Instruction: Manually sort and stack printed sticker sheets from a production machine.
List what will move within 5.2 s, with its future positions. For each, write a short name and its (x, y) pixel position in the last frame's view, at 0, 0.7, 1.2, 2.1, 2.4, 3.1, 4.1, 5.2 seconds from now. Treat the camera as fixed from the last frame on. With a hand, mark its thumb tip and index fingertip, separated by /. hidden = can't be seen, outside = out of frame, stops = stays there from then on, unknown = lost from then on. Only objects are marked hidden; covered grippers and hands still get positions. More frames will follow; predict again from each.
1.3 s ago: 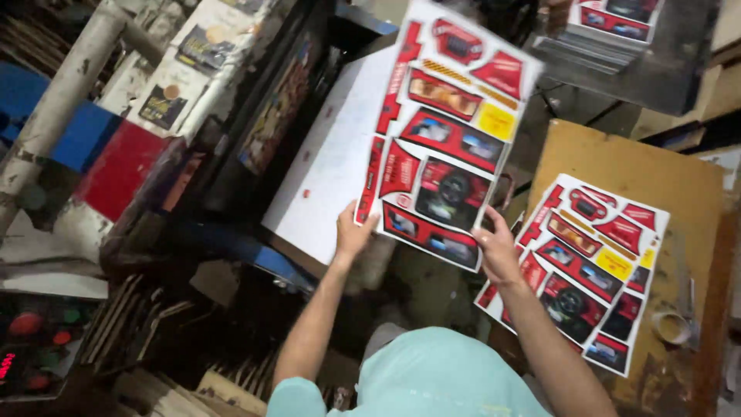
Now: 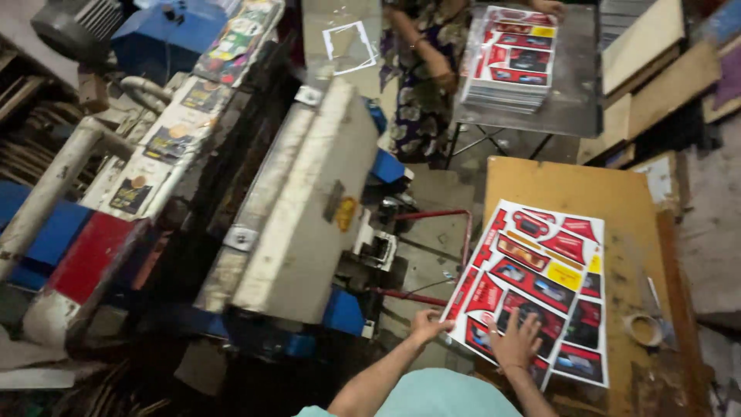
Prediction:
red car sticker sheet: (527, 284) (518, 292) (354, 238) (506, 44) stops
red car sticker sheet: hidden hidden (526, 271) (526, 271) (526, 271) (532, 283) (355, 203) hidden
red car sticker sheet: hidden hidden hidden hidden hidden hidden (523, 249) (545, 279)
left hand: (451, 322)/(441, 311) (484, 301)/(478, 290) (339, 275)/(334, 262) (282, 262)/(278, 261) (330, 267)/(330, 264) (505, 310)/(497, 301) (323, 244)/(315, 246) (498, 364)/(503, 350)
right hand: (489, 320)/(519, 304) (541, 346)/(548, 337) (420, 278)/(422, 257) (426, 254)/(435, 253) (474, 323)/(495, 314) (562, 342)/(581, 331) (393, 244)/(395, 233) (493, 315)/(503, 315)

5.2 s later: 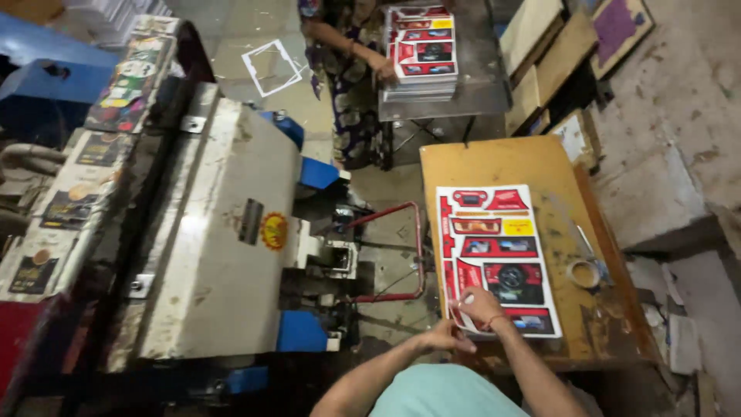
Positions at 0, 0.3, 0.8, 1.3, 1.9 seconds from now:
red car sticker sheet: (496, 259) (478, 250) (346, 215) (296, 217) (239, 226)
left hand: (472, 350)/(473, 334) (463, 299)/(462, 291) (324, 271)/(321, 264) (278, 269)/(274, 272) (244, 303)/(248, 306)
right hand: (458, 302)/(467, 300) (514, 303)/(530, 288) (411, 270)/(401, 253) (351, 252)/(352, 239) (422, 262)/(438, 261)

